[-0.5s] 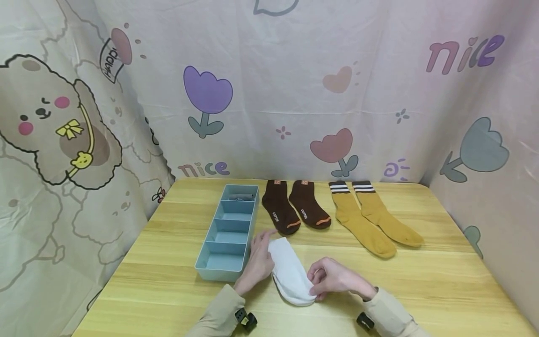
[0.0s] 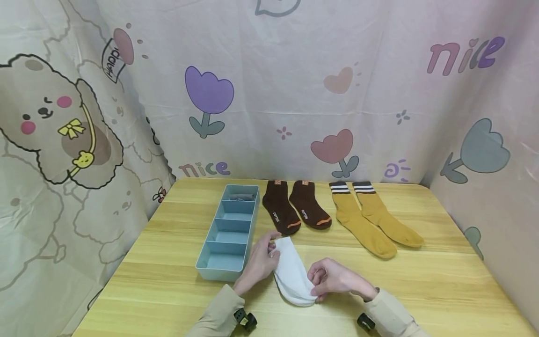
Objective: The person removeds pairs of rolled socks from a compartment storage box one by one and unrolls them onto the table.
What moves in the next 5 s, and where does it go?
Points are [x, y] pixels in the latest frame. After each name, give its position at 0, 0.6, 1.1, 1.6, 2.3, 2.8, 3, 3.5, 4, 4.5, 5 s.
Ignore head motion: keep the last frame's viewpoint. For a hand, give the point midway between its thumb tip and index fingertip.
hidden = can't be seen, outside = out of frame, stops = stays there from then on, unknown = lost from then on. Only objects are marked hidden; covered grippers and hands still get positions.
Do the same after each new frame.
white ankle sock: [292, 271] [292, 271] [294, 273] [303, 271] [321, 266] [323, 261] stops
left hand: [273, 246] [272, 246] [275, 248] [280, 244] [297, 246] [299, 242] [300, 243] [302, 257] stops
right hand: [306, 294] [307, 295] [309, 298] [322, 296] [341, 287] [343, 285] [344, 284] [341, 280] [345, 283] [335, 276] [330, 282]

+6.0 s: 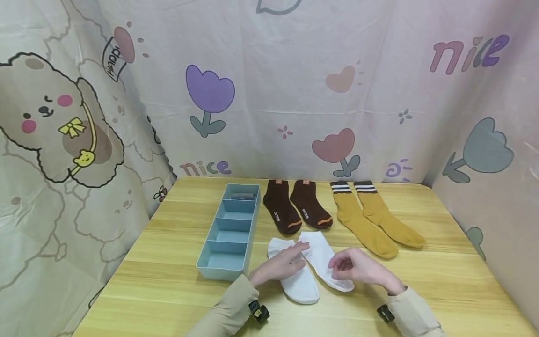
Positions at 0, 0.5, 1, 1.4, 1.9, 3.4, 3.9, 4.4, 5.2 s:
white ankle sock: [323, 259] [321, 255] [322, 253] [321, 252] [325, 258] [377, 271] [379, 273] [380, 272] [385, 270]
white ankle sock: [296, 278] [297, 277] [297, 277] [298, 277] [307, 284] [372, 304] [370, 304] [371, 304] [382, 303]
left hand: [303, 256] [300, 258] [299, 257] [297, 257] [302, 261] [356, 286] [349, 286] [355, 293] [365, 290]
right hand: [328, 277] [317, 282] [315, 284] [315, 287] [329, 292] [396, 297] [373, 270] [381, 269] [389, 264]

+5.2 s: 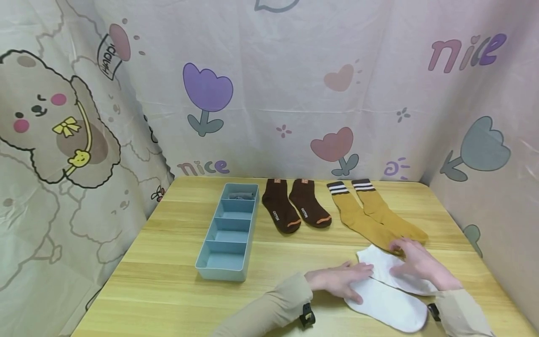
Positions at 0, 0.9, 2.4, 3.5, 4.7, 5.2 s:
white ankle sock: [388, 270] [407, 279] stops
white ankle sock: [384, 302] [365, 304] stops
gray ankle sock: [241, 195] [241, 195] [241, 195] [248, 211] [259, 213] [282, 246]
gray ankle sock: [241, 197] [241, 197] [241, 197] [248, 212] [260, 216] [283, 249]
blue compartment storage box: [229, 231] [229, 231] [232, 238] [240, 257] [220, 246] [217, 242]
left hand: [365, 289] [273, 224] [210, 225] [218, 243] [198, 232] [235, 235]
right hand: [388, 262] [336, 226] [263, 204] [233, 218] [248, 213] [272, 247]

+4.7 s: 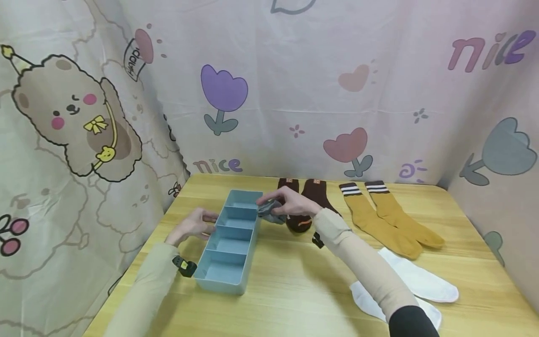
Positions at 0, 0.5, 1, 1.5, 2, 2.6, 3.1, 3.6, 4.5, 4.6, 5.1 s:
gray ankle sock: [270, 211] [292, 243] [307, 258] [314, 266] [319, 269] [317, 272] [313, 274] [311, 275] stops
gray ankle sock: [271, 213] [293, 246] [308, 261] [314, 268] [319, 271] [317, 274] [313, 276] [311, 277] stops
left hand: [212, 227] [247, 231] [289, 265] [295, 271] [306, 278] [310, 284] [304, 287] [301, 290] [295, 291] stops
right hand: [260, 211] [282, 244] [303, 260] [310, 270] [315, 270] [311, 270] [306, 263] [307, 258] stops

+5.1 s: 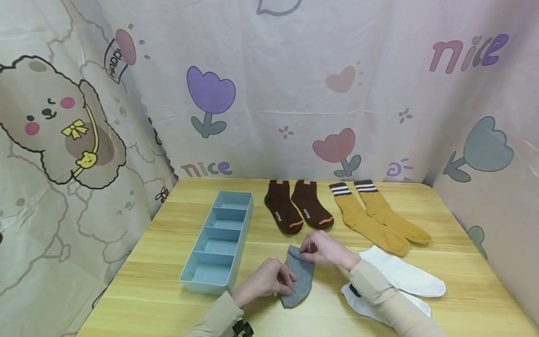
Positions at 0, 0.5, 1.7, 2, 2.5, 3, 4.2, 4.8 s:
gray ankle sock: [301, 277] [301, 275] [298, 276] [294, 271] [291, 268] [288, 267] [283, 267] hidden
gray ankle sock: [301, 279] [301, 277] [298, 278] [294, 273] [291, 271] [287, 271] [284, 283] [284, 283]
left hand: [287, 295] [286, 296] [281, 295] [272, 284] [268, 261] [270, 256] [265, 248] unknown
right hand: [297, 258] [300, 251] [304, 246] [310, 254] [312, 280] [304, 290] [299, 294] unknown

